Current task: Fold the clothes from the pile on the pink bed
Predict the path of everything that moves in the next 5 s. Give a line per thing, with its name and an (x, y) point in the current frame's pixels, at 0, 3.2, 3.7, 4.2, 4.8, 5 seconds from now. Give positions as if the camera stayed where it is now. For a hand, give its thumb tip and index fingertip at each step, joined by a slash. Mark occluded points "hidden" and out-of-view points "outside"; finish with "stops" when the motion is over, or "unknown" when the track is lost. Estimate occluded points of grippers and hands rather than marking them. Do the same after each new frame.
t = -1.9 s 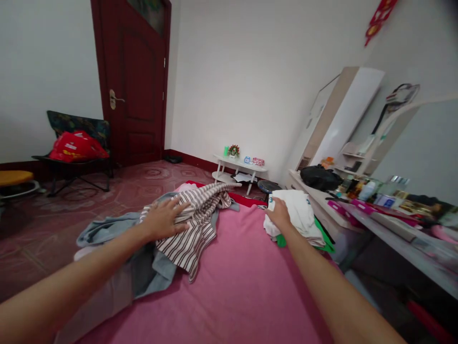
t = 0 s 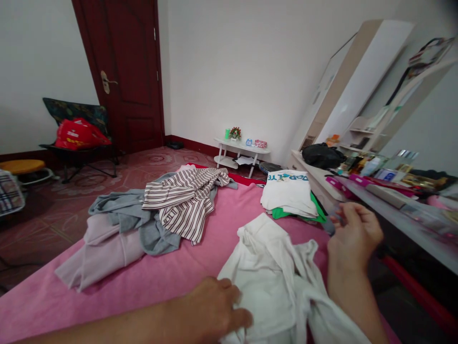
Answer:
plain white long-sleeve top: (272, 282) (240, 280) (248, 228) (223, 247) (226, 249) (220, 249)
left hand: outside/(249, 323) (201, 290)/(213, 276) (171, 202)/(174, 195) (186, 213)/(181, 220) (206, 292)/(214, 278) (204, 293)/(214, 288)

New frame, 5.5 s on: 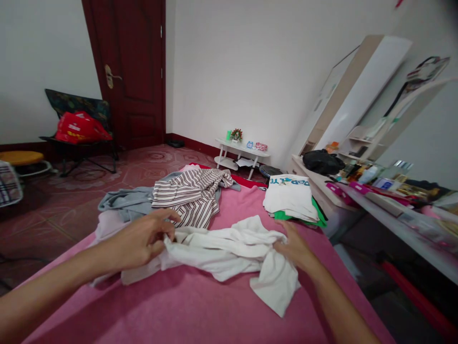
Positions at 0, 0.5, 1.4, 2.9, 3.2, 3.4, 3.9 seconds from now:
plain white long-sleeve top: (233, 251) (219, 273) (195, 176) (226, 173) stops
white Popeye T-shirt: (290, 197) (290, 197) (288, 193) (259, 268) (226, 210) (241, 215) (230, 246)
left hand: (160, 245)/(172, 246) (159, 280)/(187, 271) (194, 207)/(193, 188) (252, 300)/(252, 291) unknown
right hand: (276, 242)/(275, 224) (263, 285)/(255, 268) (295, 210)/(298, 208) (263, 220)/(265, 221) (312, 208)/(320, 208) (315, 215)/(320, 208) (265, 225)/(262, 223)

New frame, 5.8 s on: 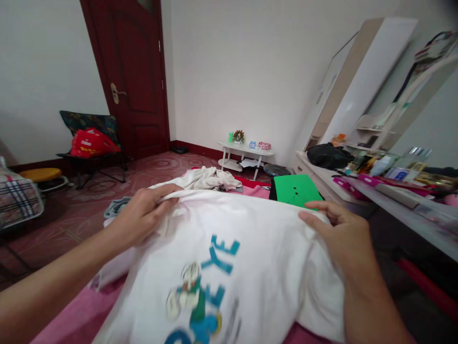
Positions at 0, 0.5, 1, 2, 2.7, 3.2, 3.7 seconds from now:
white Popeye T-shirt: (229, 268) (227, 286) (173, 213) (187, 187) (181, 195) stops
green buttoned top: (297, 191) (297, 191) (297, 191) (292, 194) (226, 274) (238, 273) (232, 241)
left hand: (182, 213)/(188, 221) (166, 332)/(200, 262) (167, 228)/(180, 207) (195, 209)/(197, 190) (210, 244)/(216, 234) (219, 280)/(215, 275) (196, 273)/(196, 266)
right hand: (301, 222)/(303, 215) (283, 292)/(269, 242) (253, 189)/(250, 183) (292, 201)/(295, 204) (250, 233)/(250, 217) (281, 223)/(281, 222) (305, 237)/(294, 231)

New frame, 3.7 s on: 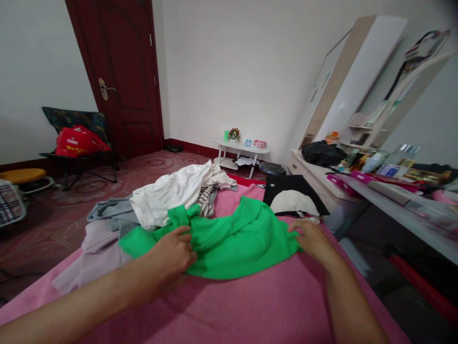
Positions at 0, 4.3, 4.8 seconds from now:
green buttoned top: (225, 241) (183, 186) (176, 192)
black top with white collar: (293, 195) (275, 188) (215, 248)
left hand: (187, 276)/(187, 270) (191, 202)/(191, 181) (204, 237)/(211, 220)
right hand: (299, 235)/(289, 230) (261, 216)/(261, 220) (231, 227)/(229, 217)

